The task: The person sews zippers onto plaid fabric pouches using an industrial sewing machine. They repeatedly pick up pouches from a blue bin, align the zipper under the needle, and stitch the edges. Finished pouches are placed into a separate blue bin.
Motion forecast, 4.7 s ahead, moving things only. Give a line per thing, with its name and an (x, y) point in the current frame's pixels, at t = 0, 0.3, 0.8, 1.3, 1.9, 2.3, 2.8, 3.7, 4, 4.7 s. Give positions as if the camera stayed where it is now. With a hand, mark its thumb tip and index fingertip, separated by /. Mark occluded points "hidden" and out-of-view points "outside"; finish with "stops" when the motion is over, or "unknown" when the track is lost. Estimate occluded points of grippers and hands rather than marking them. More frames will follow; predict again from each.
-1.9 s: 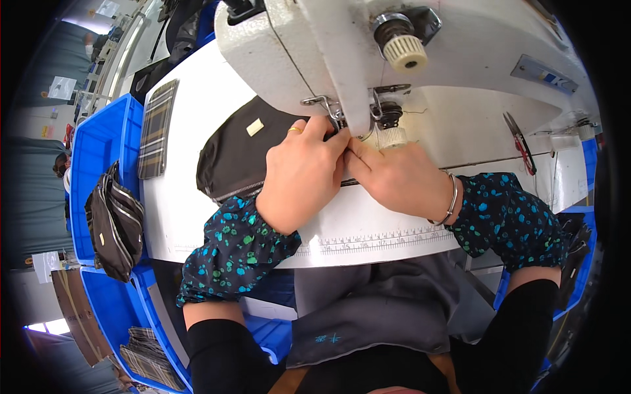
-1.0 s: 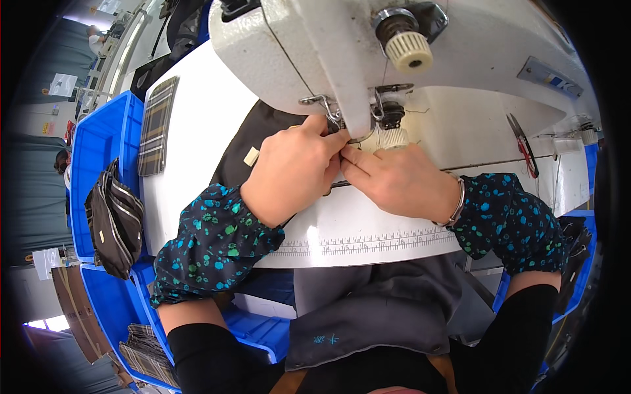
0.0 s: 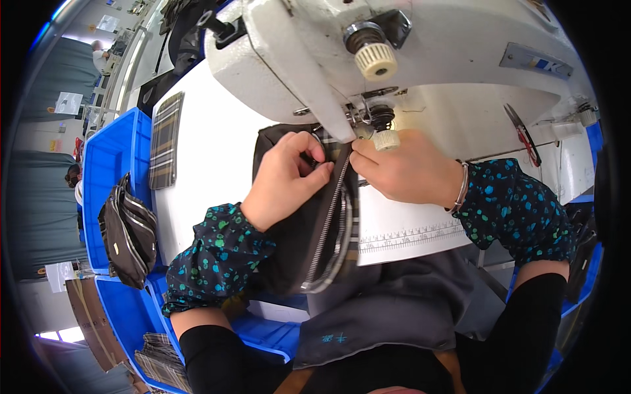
dark zippered pouch with plaid lining: (311, 217) (312, 222) (314, 220) (318, 233) (319, 241) (320, 235) (309, 160) (320, 195) (320, 193) (303, 168)
left hand: (329, 171)/(315, 163) (329, 164)/(313, 158) (324, 161)/(327, 151) (338, 181)/(349, 158) (349, 172)/(354, 152) (354, 166)/(350, 152) (346, 204)/(355, 184) (350, 166)/(346, 155) (342, 166)/(344, 145) (258, 108)/(247, 111)
right hand: (368, 171)/(372, 166) (364, 182)/(364, 174) (364, 173)/(363, 164) (372, 203)/(376, 199) (373, 217)/(373, 203) (370, 213)/(371, 198) (377, 236)/(375, 218) (369, 199)/(369, 186) (370, 192)/(364, 180) (374, 211)/(377, 205)

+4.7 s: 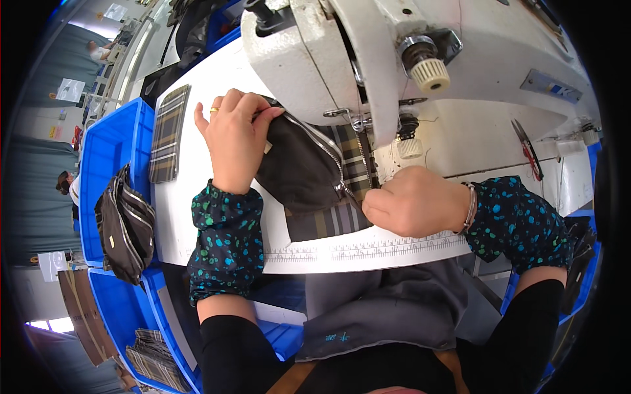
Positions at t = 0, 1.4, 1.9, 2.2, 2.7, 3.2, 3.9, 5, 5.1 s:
dark zippered pouch with plaid lining: (314, 169) (312, 160) (309, 156) (297, 130) (300, 129) (293, 127) (289, 128) (275, 159) (276, 158)
left hand: (271, 105)/(260, 108) (351, 218)/(361, 207) (358, 214)/(365, 205) (353, 179)/(361, 174) (340, 173)/(348, 156) (337, 174)/(358, 155) (341, 168)/(358, 146) (343, 164)/(342, 148) (344, 164)/(342, 148)
right hand: (381, 216)/(385, 211) (387, 222)/(389, 213) (388, 231)/(391, 223) (384, 199)/(379, 184) (381, 187)/(367, 164) (379, 188)/(368, 169) (381, 177)/(379, 169) (373, 189)/(371, 180) (373, 187)/(373, 180)

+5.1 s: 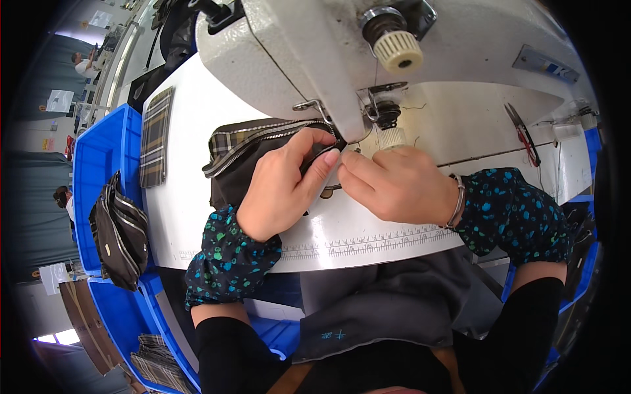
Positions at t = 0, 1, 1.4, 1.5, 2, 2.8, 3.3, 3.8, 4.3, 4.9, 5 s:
dark zippered pouch with plaid lining: (256, 158) (260, 157) (262, 161) (262, 160) (266, 166) (261, 160) (259, 158) (259, 154) stops
left hand: (327, 159)/(324, 143) (329, 167)/(343, 141) (334, 169)/(343, 140) (337, 163)/(343, 141) (329, 186)/(349, 158) (334, 168)/(349, 145) (330, 164)/(345, 141) (330, 161)/(345, 137) (336, 162)/(342, 138) (321, 163)/(339, 127) (323, 162)/(340, 127)
right hand: (358, 181)/(358, 174) (361, 192)/(350, 172) (362, 182)/(353, 167) (363, 179)/(359, 168) (365, 207)/(364, 194) (367, 191)/(361, 173) (369, 187)/(360, 170) (368, 178)/(359, 163) stops

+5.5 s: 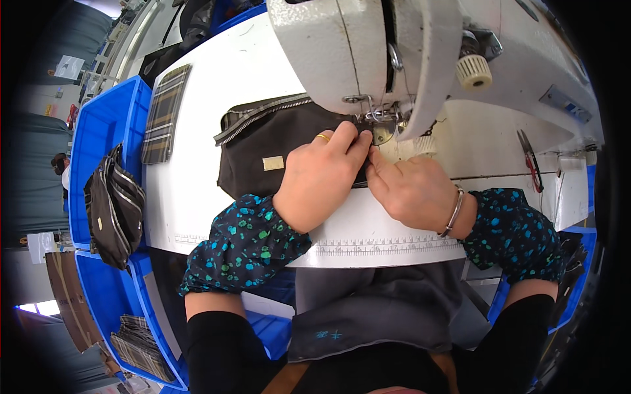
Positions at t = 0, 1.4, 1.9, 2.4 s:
left hand: (350, 160)/(363, 134) (356, 169)/(367, 151) (346, 166)/(362, 145) (351, 163)/(362, 147)

